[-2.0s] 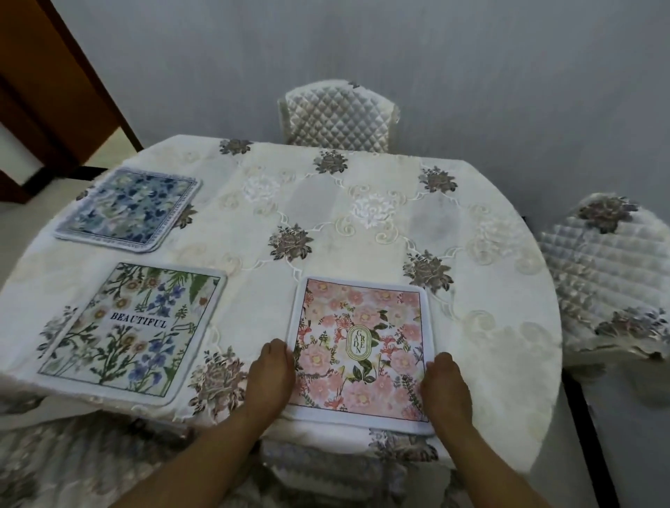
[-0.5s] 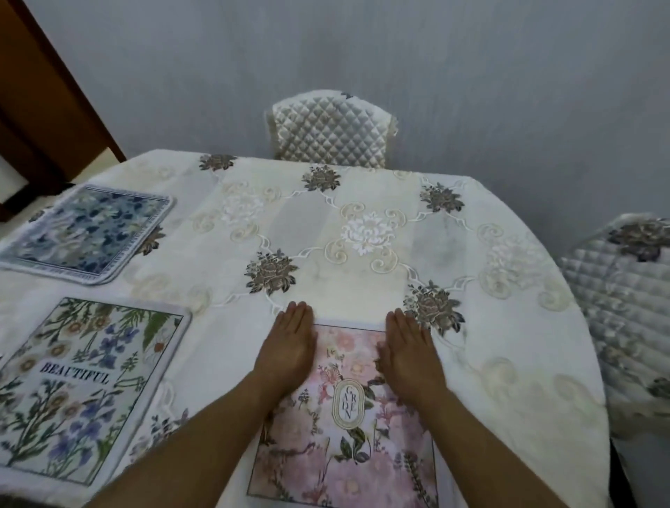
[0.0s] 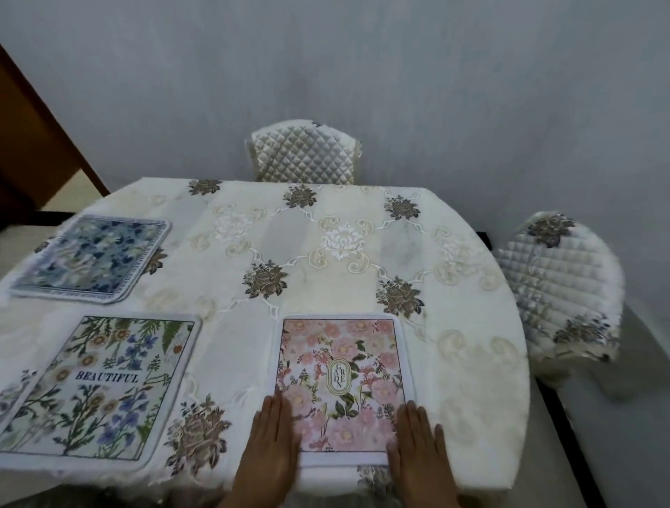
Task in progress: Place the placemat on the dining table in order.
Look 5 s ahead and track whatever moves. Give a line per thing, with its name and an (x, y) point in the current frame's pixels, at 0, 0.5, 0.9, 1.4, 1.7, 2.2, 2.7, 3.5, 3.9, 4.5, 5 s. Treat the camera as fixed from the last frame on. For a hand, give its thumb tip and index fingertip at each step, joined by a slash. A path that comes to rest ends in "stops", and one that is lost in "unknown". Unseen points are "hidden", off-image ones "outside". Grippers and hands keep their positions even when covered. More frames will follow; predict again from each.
blue floral placemat: (94, 256) (94, 256) (94, 256) (94, 256) (94, 256) (94, 256) (94, 256) (94, 256) (94, 256) (91, 252) (78, 243)
left hand: (298, 434)/(286, 416) (253, 489)/(243, 460) outside outside unknown
right hand: (392, 434)/(400, 415) (373, 501)/(383, 484) outside outside unknown

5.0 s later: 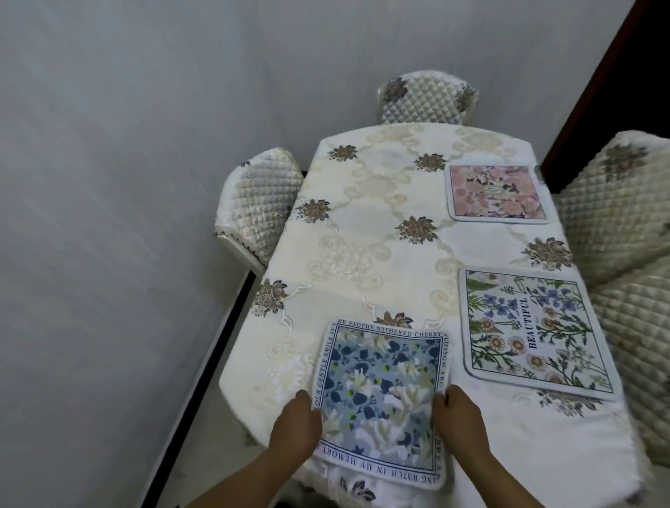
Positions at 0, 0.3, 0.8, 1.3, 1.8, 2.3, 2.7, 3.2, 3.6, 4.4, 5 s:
blue floral placemat: (381, 398) (334, 344) (220, 285) (263, 225) (303, 196) (326, 193) (341, 210) stops
left hand: (316, 404)/(310, 409) (260, 339)/(255, 345) (134, 272)/(123, 277) (204, 195)/(197, 197) (274, 154)/(267, 155) (315, 149)/(310, 151) (331, 172)/(325, 171) (330, 174)/(324, 172) (328, 191)/(343, 191) (352, 199)/(369, 196) (379, 202)/(397, 202)
right hand: (440, 396)/(446, 411) (393, 348)/(393, 367) (265, 284)/(269, 303) (301, 232)/(298, 247) (319, 216)/(308, 223) (323, 214)/(313, 219) (338, 230)/(331, 233) (333, 230)/(326, 232) (329, 196)/(345, 202) (355, 201)/(372, 210) (377, 204)/(395, 210)

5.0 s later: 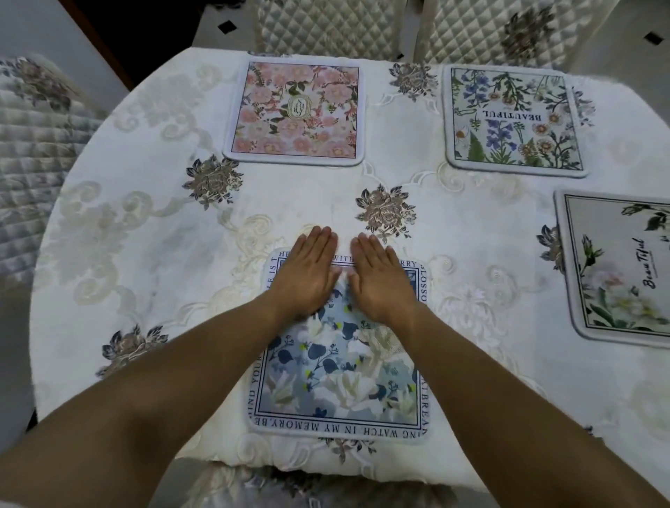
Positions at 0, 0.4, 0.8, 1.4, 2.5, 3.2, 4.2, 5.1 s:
white "Beautiful" placemat with corner flowers: (628, 266) (628, 266) (628, 266) (628, 266) (628, 266) (628, 266) (644, 267) outside
left hand: (335, 267)/(329, 237) (302, 295)/(288, 263) (295, 387)/(277, 364) (457, 402)/(437, 367) outside outside outside outside
right hand: (351, 268)/(358, 238) (402, 314)/(416, 281) (404, 430)/(413, 389) outside outside outside outside/(663, 189) outside

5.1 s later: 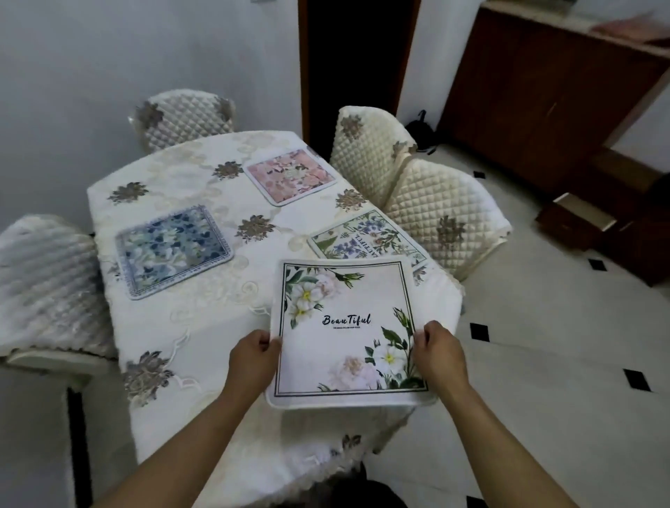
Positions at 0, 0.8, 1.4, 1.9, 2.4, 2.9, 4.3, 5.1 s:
white "Beautiful" placemat with corner flowers: (348, 328) (615, 313) (623, 202) (563, 147) (498, 112) (447, 76) (273, 66) (192, 85)
left hand: (276, 339)/(274, 349) (552, 293)/(553, 303) (570, 189)/(571, 194) (533, 145)/(534, 150) (478, 113)/(480, 119) (428, 75)/(432, 78) (280, 73)/(285, 74) (222, 97)/(228, 94)
right hand: (421, 329)/(425, 343) outside outside (611, 146)/(613, 152) (529, 102)/(533, 107) (473, 69)/(476, 74) (271, 52)/(276, 51) (164, 61)/(168, 59)

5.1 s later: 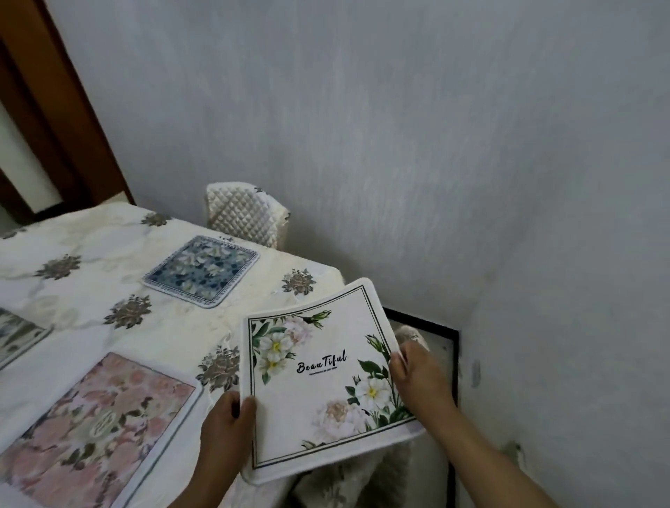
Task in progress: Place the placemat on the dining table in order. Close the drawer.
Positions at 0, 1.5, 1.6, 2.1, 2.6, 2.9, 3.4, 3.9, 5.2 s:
white "Beautiful" placemat with corner flowers: (322, 375) (286, 347) (286, 347) (286, 347) (286, 347) (286, 347) (286, 347) (286, 347) hidden
left hand: (249, 398)/(246, 417) (305, 363)/(284, 362) (304, 366)/(283, 366) (271, 348)/(248, 348) (246, 348)/(214, 355) (270, 373)/(238, 378) (295, 399)/(272, 405) outside unknown
right hand: (395, 353)/(400, 363) (301, 363)/(281, 355) (303, 363)/(286, 354) (263, 328)/(248, 320) (267, 314)/(254, 302) (293, 322)/(282, 307) (325, 343)/(316, 334) (252, 418)/(255, 407) unknown

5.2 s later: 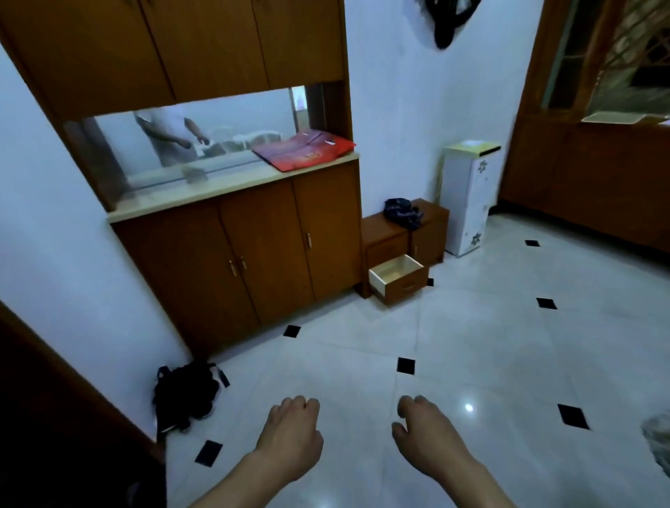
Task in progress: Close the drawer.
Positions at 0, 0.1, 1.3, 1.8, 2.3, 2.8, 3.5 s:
left hand: (314, 422)/(313, 417) (316, 389)/(316, 385) (417, 219)/(412, 220) (413, 211)/(409, 212) (416, 225)/(413, 227) (407, 269)/(404, 268) (395, 270)/(395, 271)
right hand: (394, 420)/(402, 419) (389, 383)/(396, 382) (452, 217)/(455, 219) (433, 203)/(434, 205) (426, 219)/(429, 221) (426, 259)/(426, 264) (411, 261)/(409, 262)

